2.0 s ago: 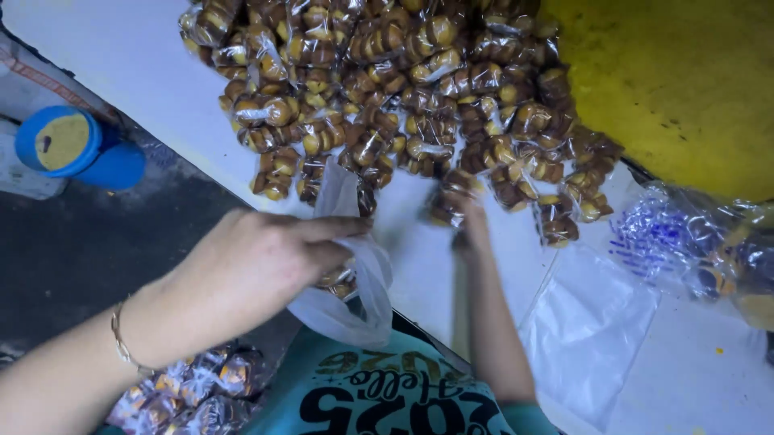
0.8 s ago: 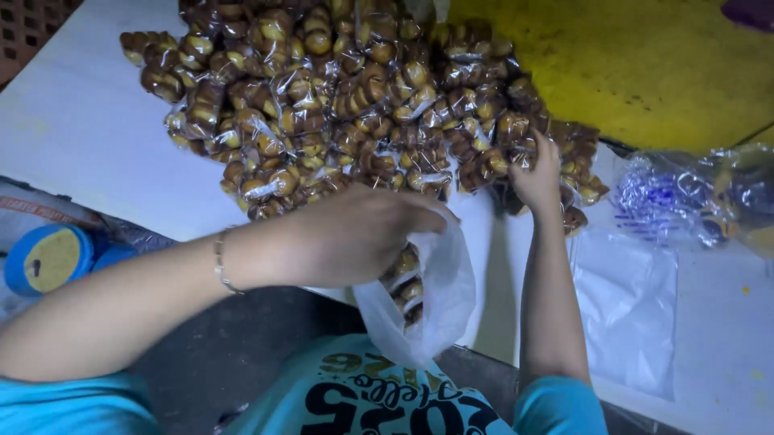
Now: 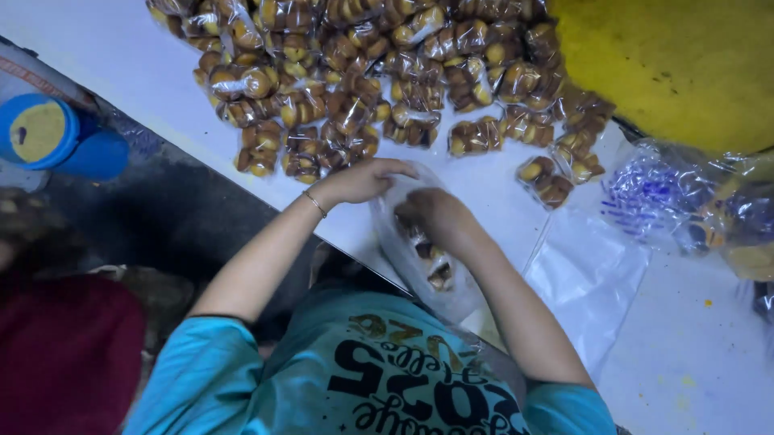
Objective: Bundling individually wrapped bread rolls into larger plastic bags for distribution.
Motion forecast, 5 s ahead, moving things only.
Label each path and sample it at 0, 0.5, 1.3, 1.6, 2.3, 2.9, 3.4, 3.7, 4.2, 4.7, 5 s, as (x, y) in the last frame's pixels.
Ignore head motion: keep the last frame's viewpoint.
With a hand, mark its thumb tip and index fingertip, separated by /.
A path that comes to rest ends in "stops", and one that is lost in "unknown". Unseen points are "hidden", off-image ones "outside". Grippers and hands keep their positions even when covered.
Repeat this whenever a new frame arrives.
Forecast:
translucent plastic bag: (429, 254) (405, 248) (419, 244) (438, 249) (397, 249) (395, 239) (411, 253) (450, 292) (425, 238) (397, 220) (405, 249)
bunch of wrapped bread rolls: (417, 227) (405, 238) (417, 241) hidden hidden hidden hidden hidden hidden hidden hidden
wrapped bread roll pack: (474, 135) (474, 135) (474, 135) (474, 135) (471, 152) (405, 147) (412, 239) (435, 269) (420, 221) hidden hidden
wrapped bread roll pack: (544, 181) (544, 181) (544, 181) (544, 181) (544, 181) (544, 181) (544, 181) (544, 181) (576, 145) (526, 230) hidden
left hand: (394, 188)/(421, 179) (380, 189)/(405, 182) (381, 176)/(410, 164) (394, 181)/(423, 176) (362, 221)/(381, 208) (365, 211)/(380, 204) (396, 157)/(418, 152) (447, 199)/(475, 153) (426, 176)/(449, 129) (431, 146)/(474, 122) (456, 187)/(498, 152)
right hand: (404, 220)/(406, 212) (391, 210)/(385, 199) (392, 217)/(388, 205) (417, 245)/(411, 238) (474, 169)/(476, 141) (404, 174)/(405, 118) (429, 260)/(423, 214) (523, 248)/(495, 247) (548, 157)/(619, 122) (530, 236)/(556, 217) (400, 278)/(401, 250)

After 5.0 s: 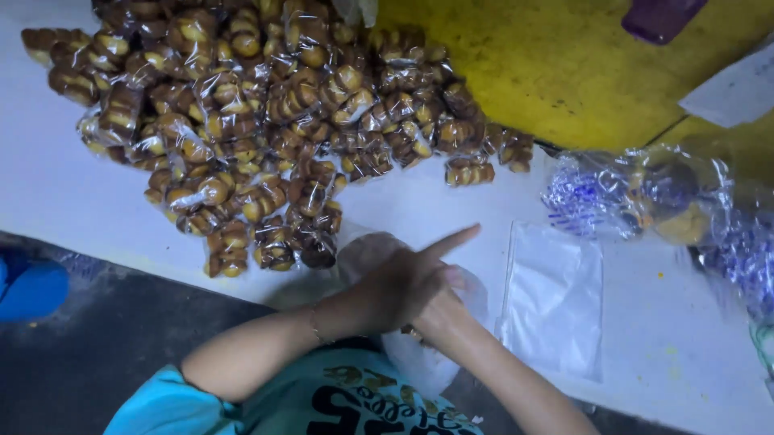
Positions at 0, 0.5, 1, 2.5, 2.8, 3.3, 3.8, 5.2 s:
translucent plastic bag: (417, 332) (429, 318) (446, 352) (415, 282) (414, 287) (389, 284) (393, 292) (382, 280)
wrapped bread roll pack: (469, 172) (453, 199) hidden hidden hidden hidden hidden hidden
left hand: (446, 268)/(468, 223) (432, 244)/(434, 184) (475, 276)/(497, 222) (389, 268)/(389, 270) (376, 269)/(362, 261) (402, 255)/(403, 253) (408, 272)/(406, 267) (401, 289)/(401, 283)
right hand: (409, 349)/(403, 322) (456, 210)/(465, 192) (450, 325)/(435, 316) (478, 264)/(450, 255) (455, 256)/(451, 269) (433, 253)/(427, 242) (407, 253)/(404, 257) (397, 278)/(390, 248)

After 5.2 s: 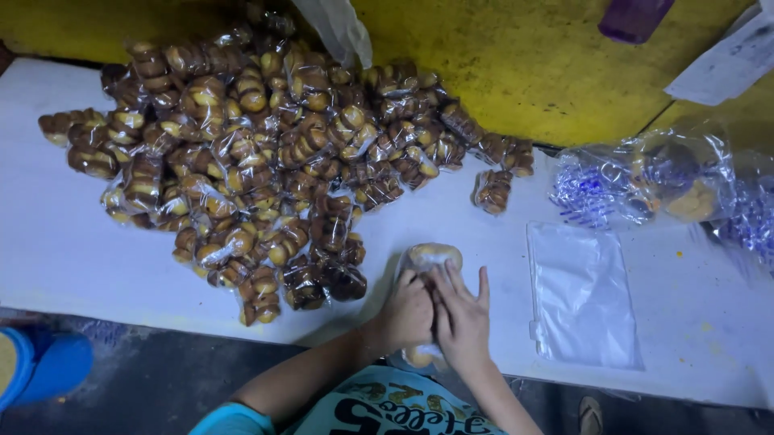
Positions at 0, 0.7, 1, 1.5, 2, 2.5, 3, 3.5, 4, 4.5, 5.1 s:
translucent plastic bag: (426, 302) (438, 313) (437, 310) (593, 327) (759, 322) stops
translucent plastic bag: hidden hidden hidden hidden (591, 288) (597, 266) (508, 228) (465, 225) (517, 182) (454, 210) (450, 216)
left hand: (445, 308)/(443, 302) (445, 296)/(447, 296) (400, 311)/(399, 301) (459, 326)/(455, 330) (592, 315)/(575, 315) (623, 210)/(630, 213) (466, 153)/(471, 160) (393, 185)/(408, 167) (460, 195)/(480, 178) (419, 251)/(408, 241) (417, 268)/(420, 261)
right hand: (443, 298)/(432, 270) (460, 279)/(455, 282) (454, 296)/(455, 288) (644, 336)/(651, 324) (690, 310)/(723, 290) (591, 298)/(594, 285) (554, 227)/(582, 199) (567, 161)/(555, 170) (597, 227)/(604, 193) (493, 248)/(490, 240) (506, 273)/(508, 276)

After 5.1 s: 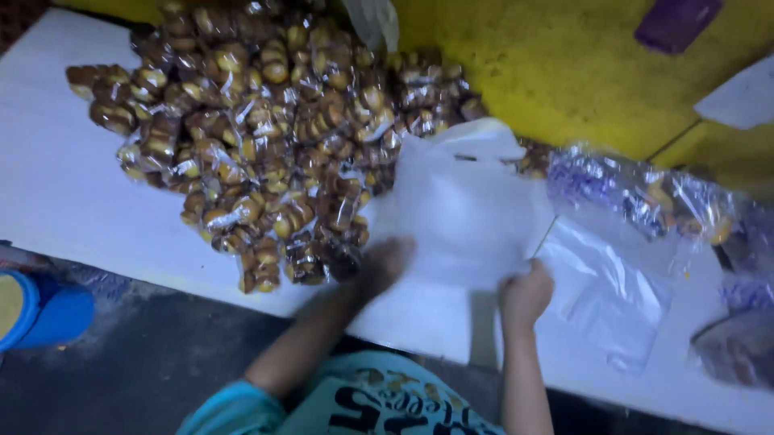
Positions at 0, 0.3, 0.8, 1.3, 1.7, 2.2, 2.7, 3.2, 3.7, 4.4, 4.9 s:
translucent plastic bag: (457, 211) (451, 224) (476, 271) (463, 284) (421, 332) (412, 338) (419, 335) (438, 312) (429, 321) (206, 358) (193, 335)
spare translucent plastic bag: hidden hidden hidden hidden (558, 232) (671, 286) stops
wrapped bread roll pack: (511, 192) (511, 192) (511, 192) (511, 192) (511, 192) (530, 172) (430, 163) (466, 285) hidden hidden hidden
wrapped bread roll pack: hidden hidden hidden hidden hidden hidden hidden hidden hidden (347, 255) (370, 244)
wrapped bread roll pack: hidden hidden hidden hidden hidden hidden hidden hidden hidden (371, 200) (356, 214)
left hand: (418, 258)/(421, 252) (424, 284)/(442, 273) (416, 272)/(444, 258) (401, 316)/(410, 300) (371, 328)/(382, 313) (367, 313)/(373, 308) (381, 320)/(384, 320) (433, 259)/(419, 267) (476, 360)/(474, 361) (173, 381)/(181, 396) (152, 339)/(168, 349)
right hand: (506, 274)/(508, 278) (451, 267)/(460, 254) (543, 335)/(508, 306) (521, 329)/(505, 319) (585, 239)/(582, 237) (519, 180)/(529, 179) (423, 182)/(427, 159) (474, 285)/(476, 280) (425, 358)/(412, 354) (373, 223)/(370, 182) (378, 260)/(377, 220)

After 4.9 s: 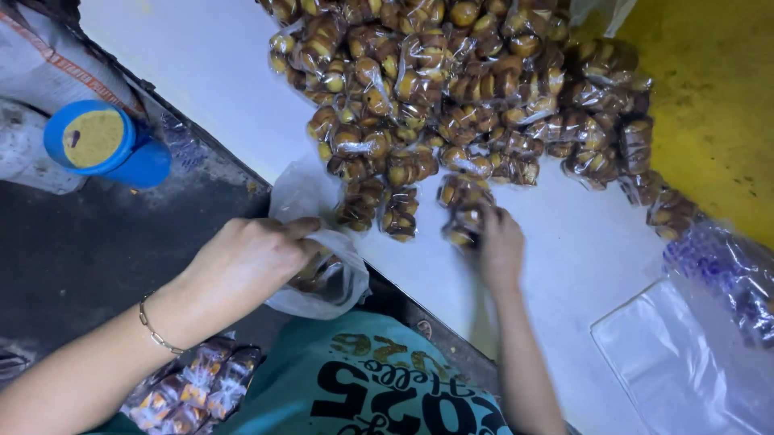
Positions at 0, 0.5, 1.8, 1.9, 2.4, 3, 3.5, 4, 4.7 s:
translucent plastic bag: (317, 254) (377, 327) (419, 340) (408, 322) (549, 360) (521, 335) (514, 312) (489, 304) (489, 305)
wrapped bread roll pack: (466, 226) (511, 246) (416, 337) (402, 324) hidden hidden hidden hidden hidden
wrapped bread roll pack: (463, 191) (470, 213) (467, 203) (459, 202) (663, 349) (496, 304) (483, 282) hidden hidden
bunch of wrapped bread rolls: hidden hidden hidden hidden (459, 165) (459, 165) (459, 165) (466, 158) (422, 181)
left hand: (287, 243)/(296, 259) (351, 321)/(345, 334) (403, 286)/(438, 283) (409, 270)/(447, 264) (546, 317)/(583, 316) (480, 274)/(494, 264) (474, 272)/(510, 271) (444, 271)/(466, 261) (444, 271)/(469, 259)
right hand: (465, 245)/(485, 206) (501, 272)/(530, 218) (479, 196)/(481, 181) (468, 215)/(475, 188) (655, 378)/(670, 340) (494, 293)/(473, 287) (488, 319)/(481, 312) (463, 174)/(469, 155) (427, 198)/(412, 181)

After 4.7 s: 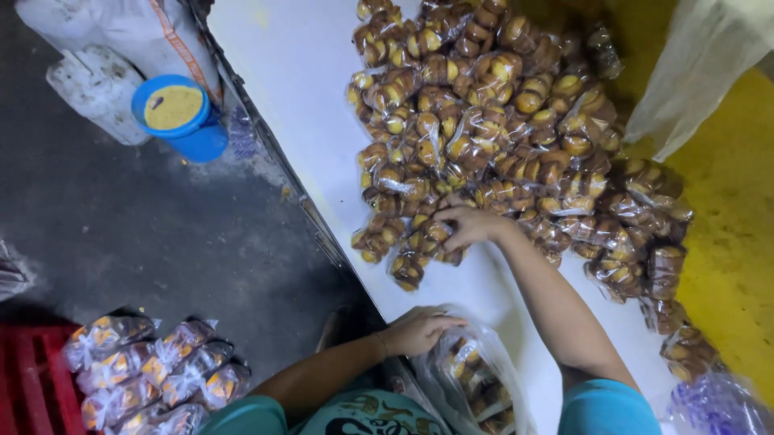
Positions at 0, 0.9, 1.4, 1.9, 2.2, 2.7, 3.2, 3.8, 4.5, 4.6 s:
translucent plastic bag: (474, 375) (499, 405) outside (255, 398) (248, 306) (269, 257) (285, 305) outside (505, 399) (506, 396)
bunch of wrapped bread rolls: (445, 232) (619, 354) outside (261, 394) (253, 307) hidden hidden hidden hidden hidden
wrapped bread roll pack: (535, 251) (535, 251) (535, 251) (482, 260) (395, 277) (432, 258) (287, 302) hidden hidden hidden
wrapped bread roll pack: (409, 266) (409, 266) (409, 266) (409, 266) (389, 299) (411, 293) hidden hidden hidden hidden
wrapped bread roll pack: hidden hidden hidden hidden hidden (346, 173) (402, 178) outside (512, 356) (514, 353)
left hand: (440, 325)/(468, 321) (502, 338)/(519, 333) outside/(507, 422) (223, 327)/(240, 280) (231, 252)/(249, 210) (260, 199)/(289, 169) (277, 249)/(294, 193) outside/(621, 404) (525, 304)/(549, 303) (529, 303)/(552, 302)
right hand: (445, 249)/(435, 229) (588, 374)/(591, 367) outside (492, 266)/(482, 255) (405, 305)/(383, 284) (411, 291)/(416, 263) (400, 193)/(403, 170) outside (511, 337)/(509, 320) (512, 343)/(509, 329)

